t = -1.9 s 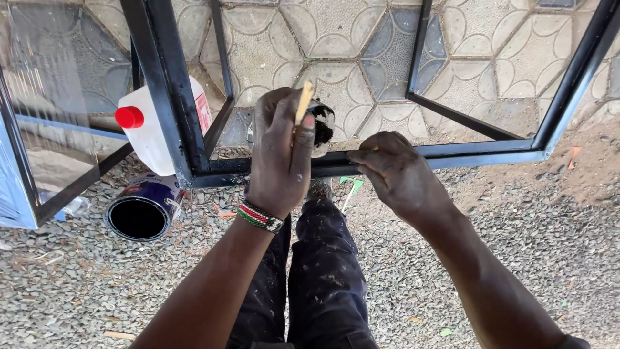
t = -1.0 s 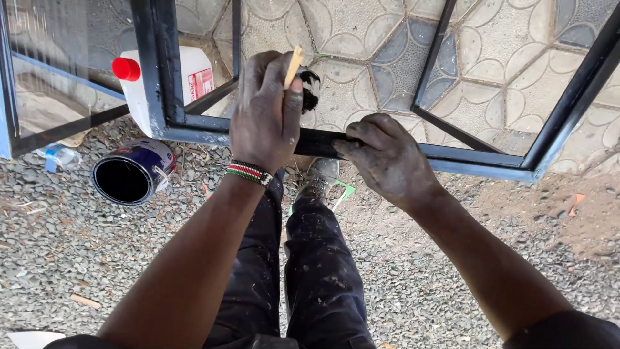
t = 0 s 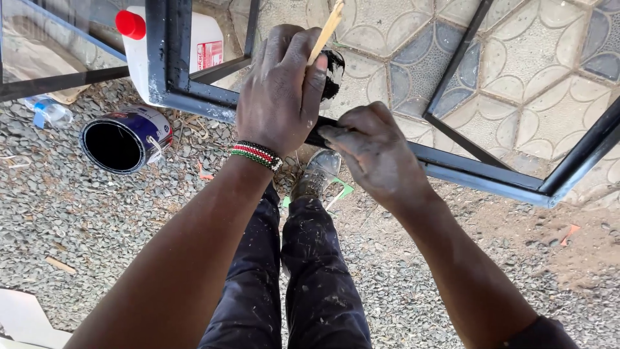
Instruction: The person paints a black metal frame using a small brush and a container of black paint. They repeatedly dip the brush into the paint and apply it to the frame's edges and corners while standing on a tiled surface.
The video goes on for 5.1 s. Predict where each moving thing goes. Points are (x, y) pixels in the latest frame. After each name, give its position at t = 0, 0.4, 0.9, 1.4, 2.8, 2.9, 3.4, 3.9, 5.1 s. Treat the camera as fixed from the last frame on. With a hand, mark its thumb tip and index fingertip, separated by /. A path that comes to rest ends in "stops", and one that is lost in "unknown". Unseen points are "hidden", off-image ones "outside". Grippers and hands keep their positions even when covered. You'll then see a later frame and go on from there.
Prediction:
small cup of black paint: (326, 75) (328, 76) (328, 80) (332, 83) (402, 95) (401, 95) (401, 98) (402, 102) (402, 104)
wooden stick: (325, 32) (326, 31) (319, 40) (322, 56) (387, 52) (387, 54) (389, 55) (398, 60) (395, 61)
small black paint applicator: (325, 136) (370, 148) (444, 166) (399, 150) (380, 148) (381, 149) (459, 173) (452, 164) (467, 173)
left hand: (323, 57)/(318, 33) (323, 56)/(315, 46) (325, 61)/(312, 49) (324, 66)/(322, 26) (394, 77)/(391, 57) (394, 79)/(392, 55) (399, 81)/(389, 62) (400, 85)/(388, 71) (403, 88)/(386, 78)
right hand: (326, 144)/(320, 129) (376, 146)/(368, 146) (443, 173)/(445, 155) (403, 156)/(400, 142) (384, 152)/(380, 149) (385, 150)/(380, 148) (464, 172)/(459, 166) (454, 166)/(454, 160) (474, 178)/(465, 164)

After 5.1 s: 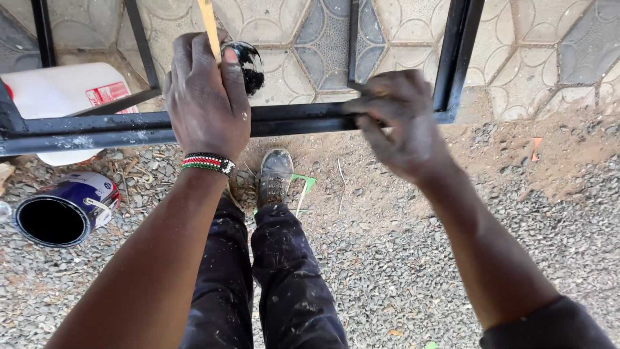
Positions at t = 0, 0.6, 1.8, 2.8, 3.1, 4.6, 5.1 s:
small cup of black paint: (245, 69) (242, 65) (234, 55) (308, 53) (300, 56) (385, 69) (391, 60)
wooden stick: (209, 27) (200, 20) (208, 12) (304, 31) (287, 35) (390, 55) (392, 56)
small black paint applicator: (353, 114) (406, 109) (336, 104) (304, 92) hidden (436, 105) (400, 103)
left hand: (228, 51)/(220, 49) (222, 46)/(219, 31) (213, 29)/(228, 19) (298, 36)/(315, 21) (288, 43)/(299, 34) (381, 53)/(390, 35) (384, 47)/(395, 27)
right hand: (359, 117)/(348, 107) (429, 107)/(413, 103) (334, 104)/(340, 97) (293, 101)/(301, 89) (286, 88)/(300, 77) (434, 110)/(442, 103) (395, 103)/(401, 103)

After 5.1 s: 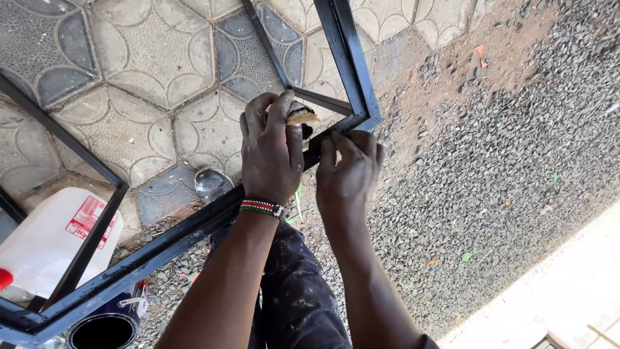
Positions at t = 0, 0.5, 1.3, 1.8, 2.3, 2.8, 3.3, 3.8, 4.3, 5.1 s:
small cup of black paint: (302, 122) (303, 123) (235, 131) (260, 141) (250, 141) (254, 147) (285, 137) (310, 195) (262, 214) (294, 245)
wooden stick: (301, 118) (308, 115) (185, 130) (264, 150) (239, 155) (219, 158) (240, 168) (277, 247) (221, 262) (294, 287)
small black paint applicator: (329, 139) (368, 121) hidden hidden hidden (331, 170) (401, 121) (383, 113) (343, 134) (330, 158)
left hand: (291, 117)/(292, 93) (294, 118)/(295, 94) (211, 130)/(208, 103) (252, 142)/(247, 115) (236, 144)/(231, 115) (234, 146)/(233, 119) (265, 144)/(253, 122) (291, 217)/(273, 189) (244, 236)/(232, 215) (292, 268)/(275, 252)
right hand: (326, 142)/(331, 137) (370, 125)/(371, 115) (291, 180)/(286, 167) (336, 139)/(342, 135) (299, 176)/(307, 178) (343, 166)/(335, 168) (405, 115)/(401, 110) (390, 115)/(383, 112) (340, 133)/(334, 127) (339, 164)/(326, 162)

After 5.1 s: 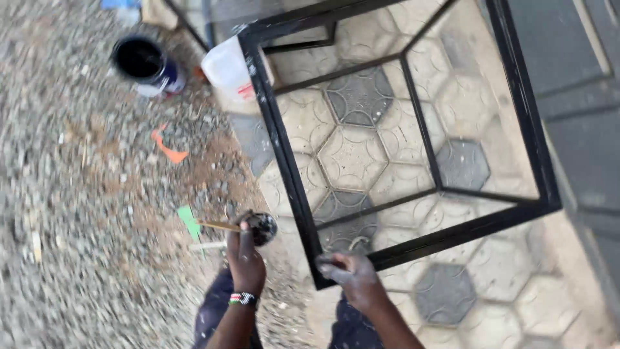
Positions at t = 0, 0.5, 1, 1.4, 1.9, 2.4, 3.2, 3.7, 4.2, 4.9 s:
small cup of black paint: (260, 229) (275, 299) (293, 339) (289, 274) (283, 259) (281, 257) (285, 252) (284, 257) (289, 259) (284, 262)
wooden stick: (219, 226) (237, 324) outside (260, 308) (254, 288) (255, 281) (256, 276) (256, 276) (269, 278) (270, 270)
small black paint applicator: (324, 261) (359, 271) (331, 264) (333, 268) (330, 264) (326, 267) (334, 268) (335, 271) (353, 259) hidden
left hand: (243, 226)/(252, 213) (258, 308)/(257, 292) outside/(274, 334) (283, 289)/(275, 277) (269, 274)/(272, 261) (269, 271)/(274, 257) (275, 266)/(282, 258) (273, 269)/(270, 256) (278, 267)/(272, 255) (281, 268)/(273, 256)
right hand: (322, 267)/(317, 259) (355, 278)/(354, 273) (333, 269)/(331, 259) (338, 278)/(325, 269) (332, 268)/(332, 264) (339, 279)/(323, 240) (336, 270)/(330, 266) (339, 273)/(342, 267) (354, 263)/(352, 248) (294, 243)/(298, 240)

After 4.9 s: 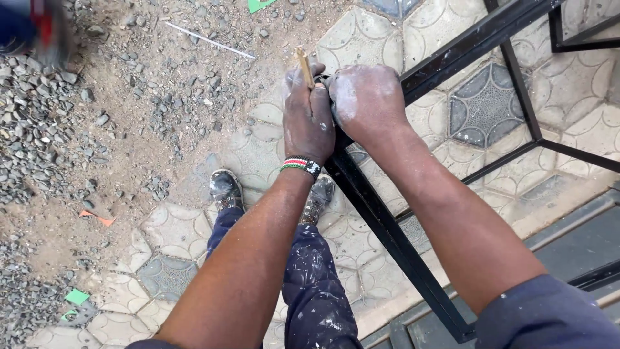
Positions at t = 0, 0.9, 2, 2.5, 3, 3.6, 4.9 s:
small cup of black paint: (324, 87) (334, 92) (338, 90) stops
wooden stick: (305, 69) (303, 64) (309, 58) (310, 61) (309, 57) (312, 57) (305, 56)
small black paint applicator: hidden (359, 124) (340, 159) (362, 195) (376, 194) (357, 181) (346, 152)
left hand: (319, 85)/(323, 66) (320, 90)/(331, 85) (322, 84)/(331, 68) (322, 83)/(331, 70) (324, 82)/(334, 71) (326, 81)/(333, 67) (327, 79)/(332, 75)
right hand: (342, 92)/(344, 96) (368, 123)/(362, 118) (342, 172)/(341, 162) (362, 200)/(365, 187) (377, 199)/(374, 191) (360, 196)/(358, 187) (347, 169)/(337, 152)

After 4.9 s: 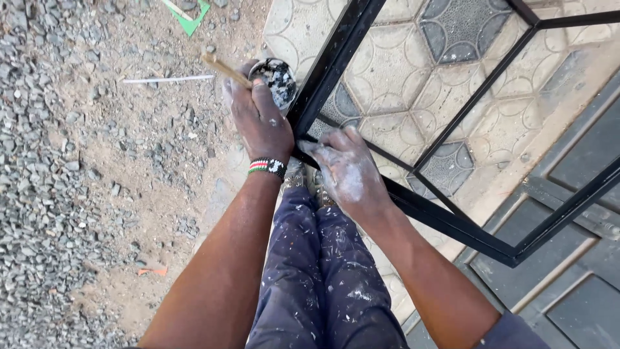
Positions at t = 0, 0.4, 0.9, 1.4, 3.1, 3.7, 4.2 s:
small cup of black paint: (273, 85) (268, 89) (321, 111) (387, 141) (385, 135) (394, 148) (433, 162)
wooden stick: (227, 71) (210, 88) (263, 130) (356, 140) (362, 122) (368, 140) (415, 151)
small black paint applicator: (308, 142) (358, 175) (409, 201) (374, 185) (386, 194) (442, 225) (408, 202)
left hand: (255, 83)/(263, 75) (250, 91)/(251, 66) (306, 119)/(307, 77) (382, 139)/(384, 110) (380, 128)/(382, 104) (394, 146)/(388, 115) (434, 159)/(425, 133)
right hand: (316, 156)/(299, 145) (368, 188)/(361, 184) (405, 206)/(407, 198) (375, 191)/(375, 184) (398, 202)/(394, 185) (444, 234)/(442, 219) (411, 208)/(407, 201)

